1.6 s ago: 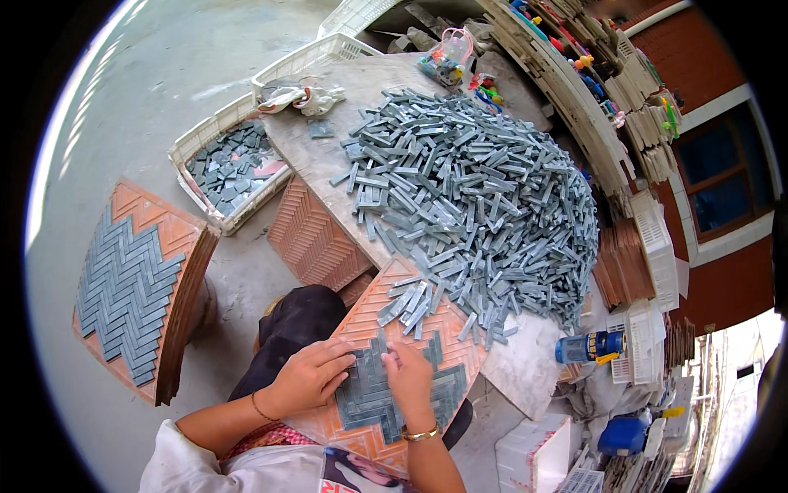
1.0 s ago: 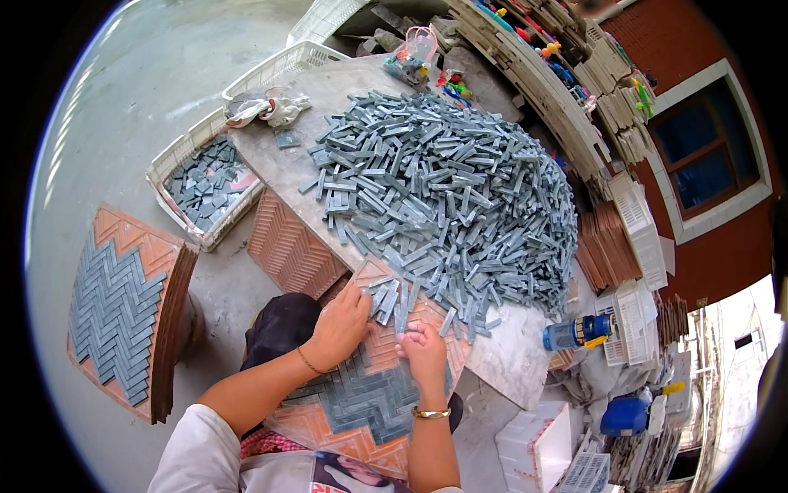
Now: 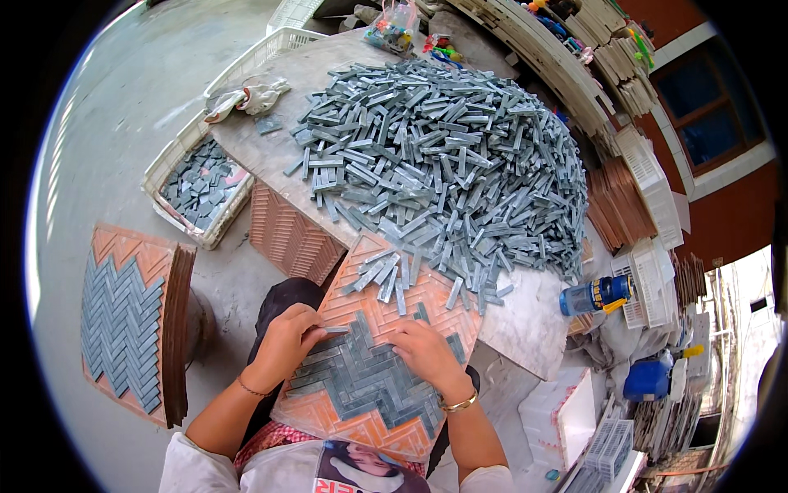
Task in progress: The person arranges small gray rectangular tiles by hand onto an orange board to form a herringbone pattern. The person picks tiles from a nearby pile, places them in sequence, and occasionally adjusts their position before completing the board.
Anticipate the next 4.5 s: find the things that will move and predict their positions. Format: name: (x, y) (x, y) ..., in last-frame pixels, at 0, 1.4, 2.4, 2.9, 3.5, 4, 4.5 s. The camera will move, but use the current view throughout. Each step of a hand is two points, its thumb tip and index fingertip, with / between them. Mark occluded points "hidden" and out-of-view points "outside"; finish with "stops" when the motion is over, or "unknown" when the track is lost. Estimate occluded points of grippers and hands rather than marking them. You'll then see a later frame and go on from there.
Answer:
gray rectangular tile: hidden (366, 279) (357, 284) (336, 323) (342, 320) stops
gray rectangular tile: hidden hidden hidden hidden (375, 264) (368, 267) (354, 299)
left hand: (321, 334)/(319, 323) (320, 344)/(326, 333) (320, 342)/(326, 330) (313, 339)/(320, 320) (322, 334)/(323, 323) (328, 354)/(332, 333) (328, 356)/(333, 334)
right hand: (396, 349)/(390, 337) (362, 288)/(376, 279) (376, 287)/(370, 275) (349, 318)/(344, 311) (378, 295)/(378, 286) (373, 274)/(369, 264) (373, 299)/(365, 290)

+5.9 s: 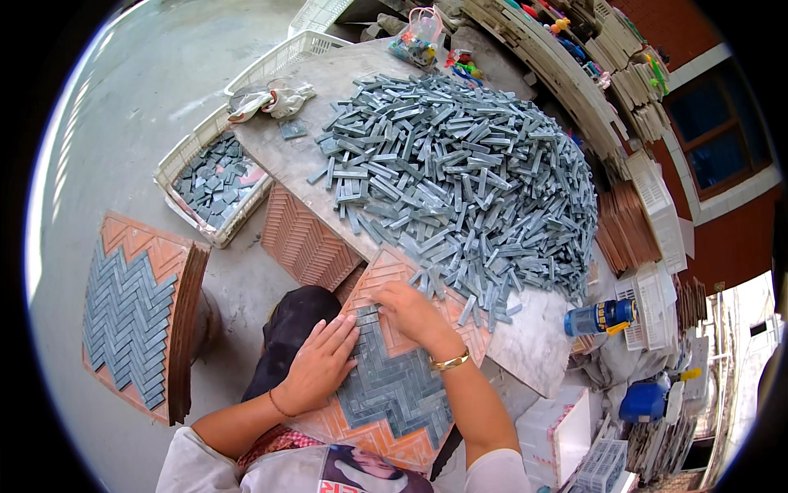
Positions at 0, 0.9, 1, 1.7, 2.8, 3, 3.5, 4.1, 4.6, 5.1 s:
gray rectangular tile: hidden (412, 298) (410, 299) (400, 320) (391, 332) (387, 329) hidden hidden hidden hidden
gray rectangular tile: hidden hidden hidden (405, 300) (405, 300) (405, 300) (402, 303) (393, 318) (388, 315) hidden
left hand: (351, 365)/(355, 330) (366, 358)/(360, 310) (365, 357)/(360, 310) (351, 312)/(354, 305) (357, 340)/(357, 292) (356, 353)/(355, 306) (373, 375)/(374, 330) (382, 381)/(392, 343) (375, 365)/(385, 329) (382, 354)/(386, 320)
right hand: (380, 310)/(375, 299) (402, 308)/(417, 297) (400, 306)/(417, 295) (397, 332)/(407, 322) (391, 348)/(398, 336) (392, 342)/(394, 332) (393, 323)/(399, 319) (394, 334)/(402, 326) (394, 329)/(400, 319) (413, 330)/(419, 321)

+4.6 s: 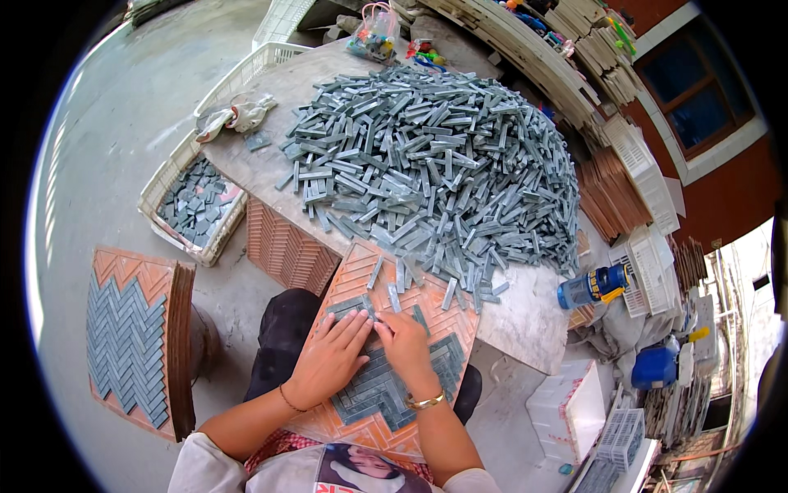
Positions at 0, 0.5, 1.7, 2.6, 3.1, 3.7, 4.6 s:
gray rectangular tile: (394, 298) (397, 312) (386, 332) hidden hidden hidden hidden
gray rectangular tile: (400, 276) (400, 276) (400, 276) (402, 322) (394, 327) hidden hidden
left hand: (364, 360)/(369, 323) (370, 348)/(370, 314) (366, 375)/(374, 339) (378, 387)/(378, 346) unknown
right hand: (379, 322)/(384, 311) (399, 321)/(404, 311) (392, 333)/(391, 327) (413, 314)/(413, 308) (394, 320)/(397, 314) (419, 299)/(424, 291) (420, 317)/(425, 309)

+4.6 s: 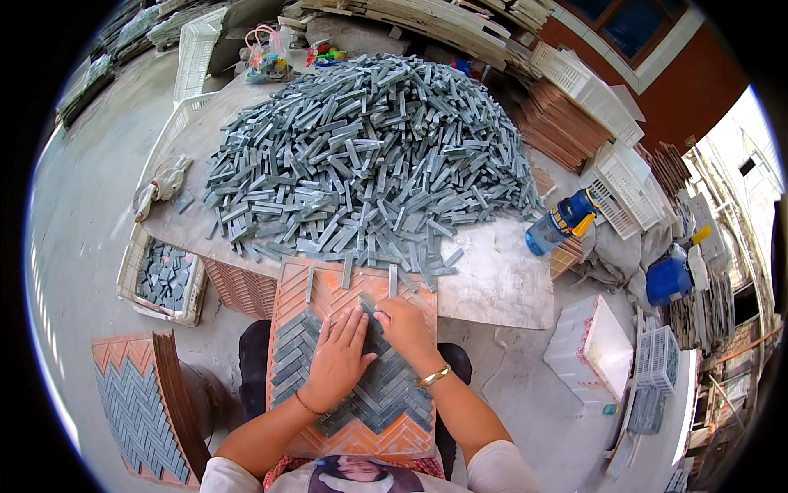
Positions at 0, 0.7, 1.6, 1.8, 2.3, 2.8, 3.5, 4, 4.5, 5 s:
gray rectangular tile: (393, 280) (407, 277) (393, 329) (390, 328) (399, 323) (395, 328) hidden hidden hidden hidden
gray rectangular tile: (347, 274) (345, 269) (354, 305) (342, 323) (340, 334) (344, 337) hidden hidden hidden hidden
gray rectangular tile: hidden hidden hidden hidden hidden hidden (439, 319) (446, 267) stops
left hand: (372, 357)/(364, 316) (359, 313)/(369, 297) (342, 310)/(343, 310) (330, 327)/(333, 329) (327, 340)/(330, 339) (330, 342)/(333, 342) (393, 352)/(393, 324) (408, 374)/(402, 330) unknown
right hand: (377, 313)/(381, 303) (402, 295)/(413, 280) (401, 324)/(398, 318) (400, 325)/(396, 320) (405, 316)/(405, 313) (396, 322)/(395, 315) (436, 325)/(439, 316) (442, 273)/(450, 262) (422, 331)/(424, 319) (419, 326)/(420, 317)

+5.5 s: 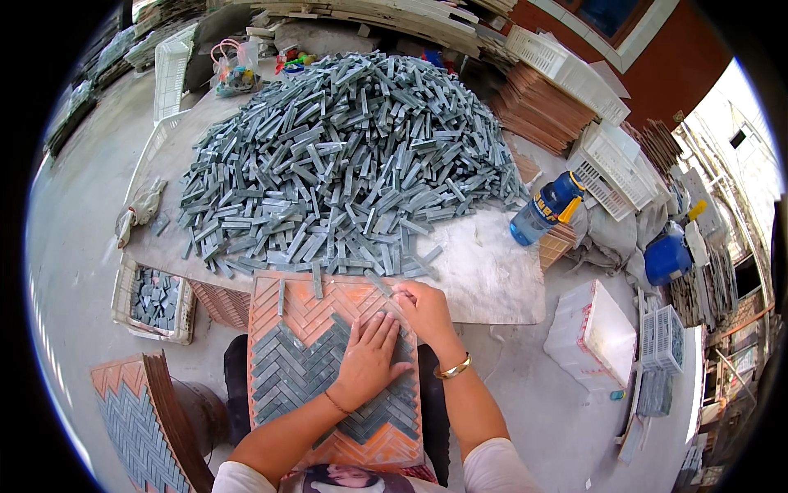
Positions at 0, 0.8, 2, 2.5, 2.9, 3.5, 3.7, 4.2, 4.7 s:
gray rectangular tile: (380, 285) (401, 279) (377, 321) (377, 320) (374, 323) (374, 323) (375, 323) hidden hidden
left hand: (409, 363)/(395, 318) (396, 412)/(391, 373) (331, 416)/(326, 387) stops
right hand: (401, 296)/(398, 287) (401, 287)/(405, 275) (390, 316)/(385, 308) (379, 307)/(378, 304) (379, 316)/(377, 308) (383, 324)/(378, 313) (385, 322)/(377, 311) (398, 329)/(405, 318) (404, 329)/(404, 317)

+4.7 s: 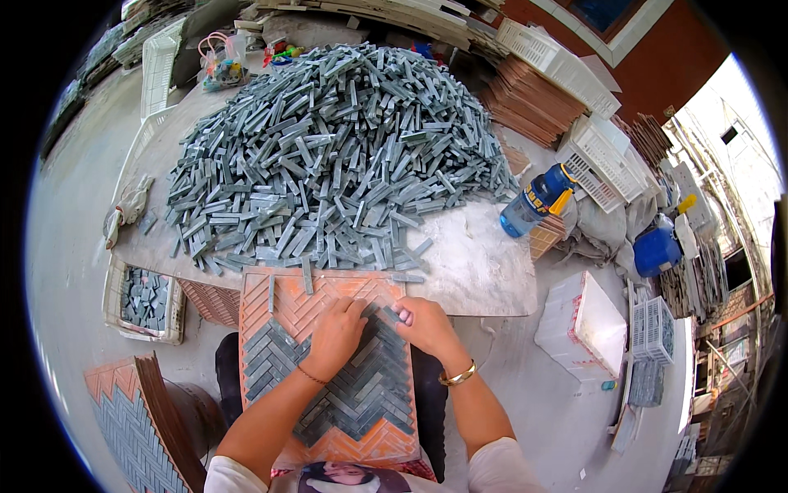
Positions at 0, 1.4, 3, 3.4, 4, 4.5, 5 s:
gray rectangular tile: (394, 316) (398, 316) (368, 309) (368, 305) (363, 306) (347, 298) (341, 278)
left hand: (363, 322)/(365, 305) (370, 360)/(362, 325) unknown
right hand: (396, 323)/(396, 311) (393, 322)/(397, 312) (378, 299)/(378, 293) (378, 307)/(374, 296) (357, 311)/(357, 302) (346, 306)/(349, 293) (340, 288)/(337, 275)

